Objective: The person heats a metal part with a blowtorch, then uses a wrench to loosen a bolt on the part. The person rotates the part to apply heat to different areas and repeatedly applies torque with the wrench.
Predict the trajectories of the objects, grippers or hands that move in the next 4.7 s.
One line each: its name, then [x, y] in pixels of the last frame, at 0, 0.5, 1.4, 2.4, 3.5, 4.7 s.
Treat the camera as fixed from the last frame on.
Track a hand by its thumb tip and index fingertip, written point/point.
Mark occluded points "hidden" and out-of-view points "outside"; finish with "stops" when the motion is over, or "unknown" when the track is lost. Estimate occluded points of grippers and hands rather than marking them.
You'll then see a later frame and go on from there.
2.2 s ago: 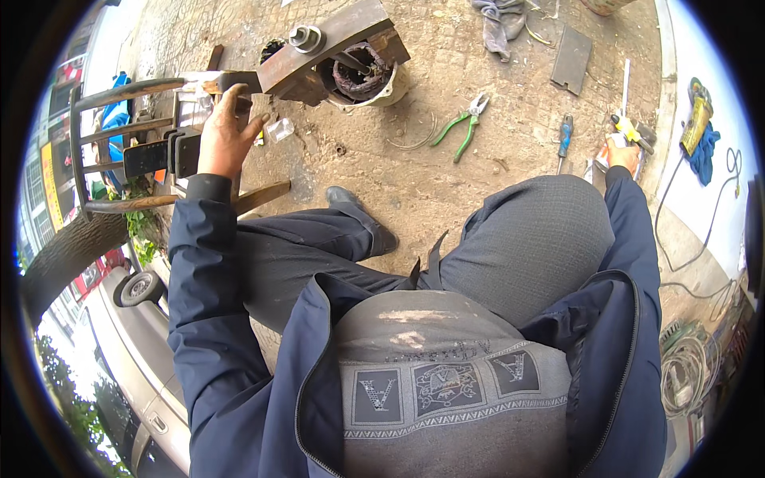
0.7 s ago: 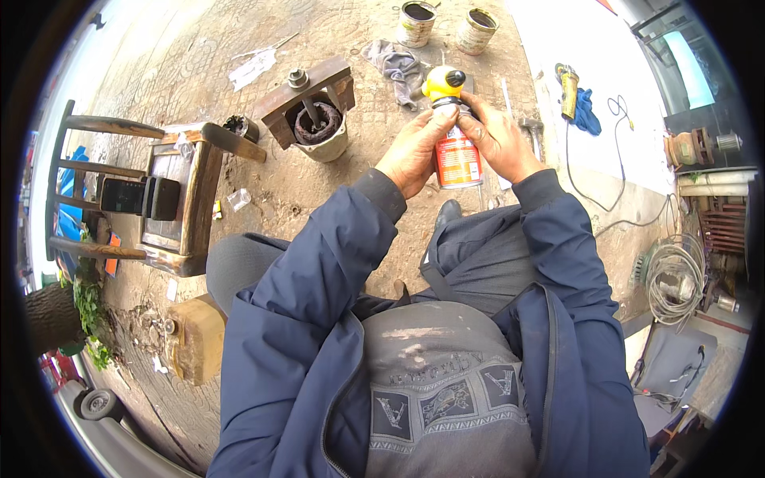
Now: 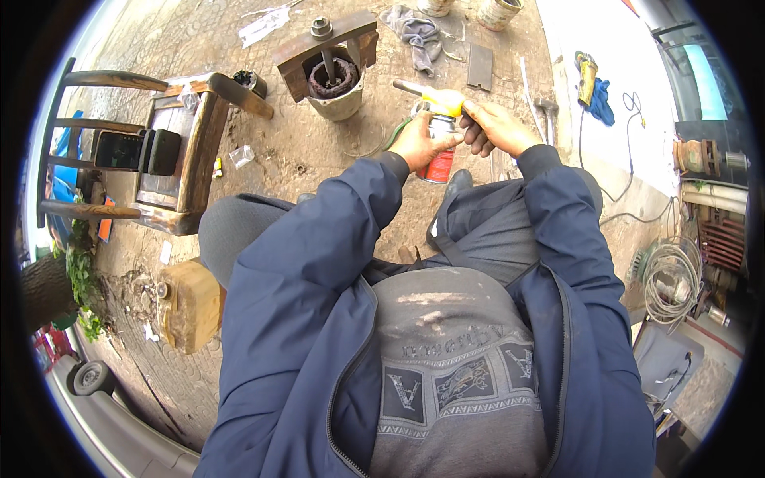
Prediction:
blowtorch with yellow head and red gas canister: [440, 129] [437, 130] [434, 131] [408, 121] [411, 134] [419, 167]
left hand: [459, 139]/[439, 122] [456, 136]/[437, 120] [454, 137]/[440, 123] [420, 153]/[407, 143] [422, 175]/[400, 153] [440, 141]/[441, 130]
right hand: [468, 103]/[466, 126] [459, 106]/[464, 118] [451, 125]/[461, 111] [398, 102]/[392, 100] [404, 119]/[398, 117] [409, 140]/[401, 134]

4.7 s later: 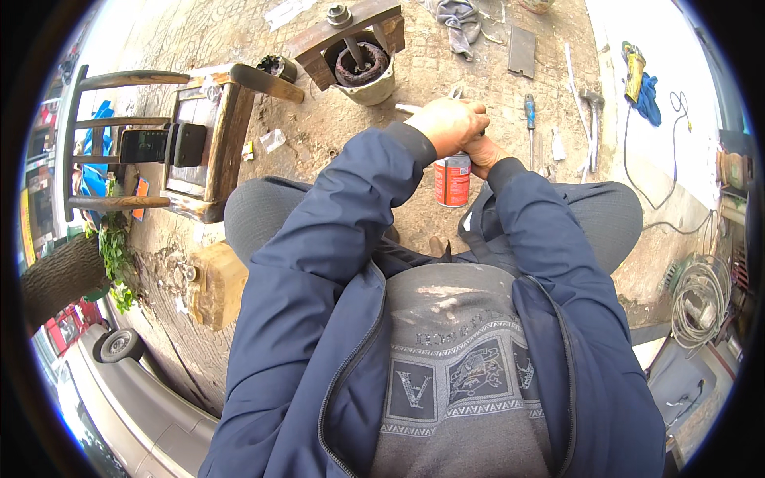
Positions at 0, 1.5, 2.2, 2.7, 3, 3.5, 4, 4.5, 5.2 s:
blowtorch with yellow head and red gas canister: [453, 165] [436, 158] [443, 155] [444, 151] [442, 148] [440, 134] [443, 134] [438, 135] [437, 138]
left hand: [476, 139]/[478, 126] [451, 127]/[455, 119] [454, 123]/[457, 113] [463, 116]/[467, 105] [466, 111]/[472, 95] [443, 90]/[448, 58] [303, 18]/outside [298, 26]/[259, 13] [328, 20]/[284, 3]
right hand: [443, 135]/[436, 127] [425, 130]/[426, 115] [427, 131]/[434, 120] [437, 117]/[442, 114] [441, 110]/[442, 108] [432, 111]/[430, 106] [435, 112]/[433, 109] [430, 116]/[428, 114] [428, 118]/[426, 118]

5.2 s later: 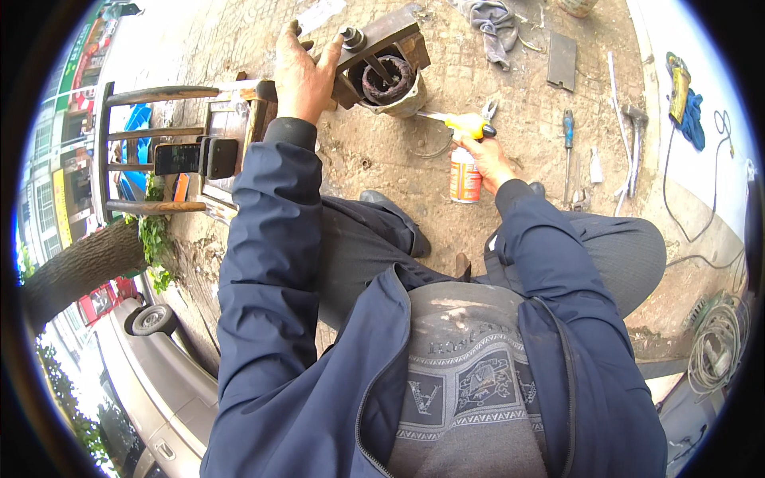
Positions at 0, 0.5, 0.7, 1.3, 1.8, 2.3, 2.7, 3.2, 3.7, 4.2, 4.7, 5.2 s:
metal motor housing with rusty puller bracket and bolt: [379, 69] [378, 69] [378, 69] [381, 69] [382, 69] [383, 69] [384, 69] [384, 69] [388, 80] [370, 84] [382, 90] [389, 96]
left hand: [343, 42]/[297, 24] [352, 40]/[313, 20] [353, 40]/[314, 19] [365, 37]/[341, 20] [367, 28]/[352, 28] [369, 25]/[356, 28] [370, 26]/[358, 29] [366, 25]/[357, 25] [368, 37]/[369, 31] [321, 37]/[315, 39] [353, 38]/[356, 38] [371, 60]/[370, 50]
right hand: [457, 137]/[457, 135] [461, 133]/[462, 132] [460, 135]/[460, 135] [463, 132]/[462, 131] [467, 126]/[468, 124] [467, 131]/[466, 131] [469, 128]/[468, 128] [468, 136]/[467, 133] [473, 138]/[472, 134] [465, 139]/[465, 133] [460, 140]/[463, 127] [462, 144]/[469, 139]

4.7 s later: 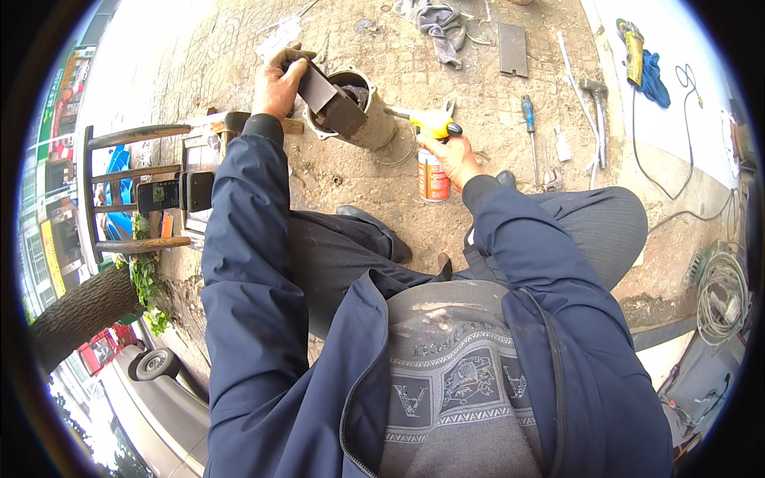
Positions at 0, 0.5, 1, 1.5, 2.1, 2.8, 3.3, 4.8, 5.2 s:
metal motor housing with rusty puller bracket and bolt: [339, 105] [345, 111] [353, 118] [345, 108] [342, 101] stops
left hand: [305, 60]/[308, 60] [324, 78]/[322, 69] [334, 80]/[323, 68] [329, 74]/[303, 49] [323, 70]/[311, 46] stops
right hand: [420, 140]/[421, 129] [423, 144]/[430, 139] [424, 142]/[430, 141] [425, 137]/[427, 141] [419, 147]/[419, 134] [422, 141]/[423, 140] [422, 145]/[422, 146] stops

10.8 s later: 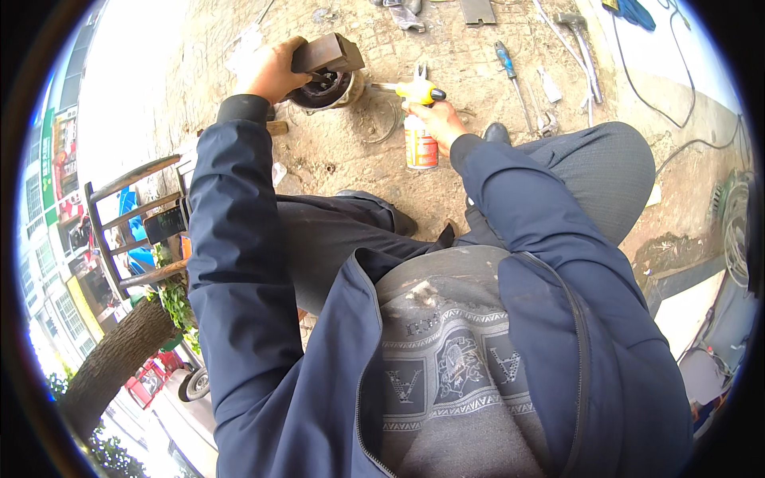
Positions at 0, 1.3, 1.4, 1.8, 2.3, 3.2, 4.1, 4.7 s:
left hand: [306, 76]/[303, 42] [280, 78]/[279, 44] [280, 77]/[279, 44] [281, 78]/[278, 43] [286, 81]/[284, 47] [290, 84]/[288, 52] [287, 89]/[283, 55] [295, 85]/[295, 51]

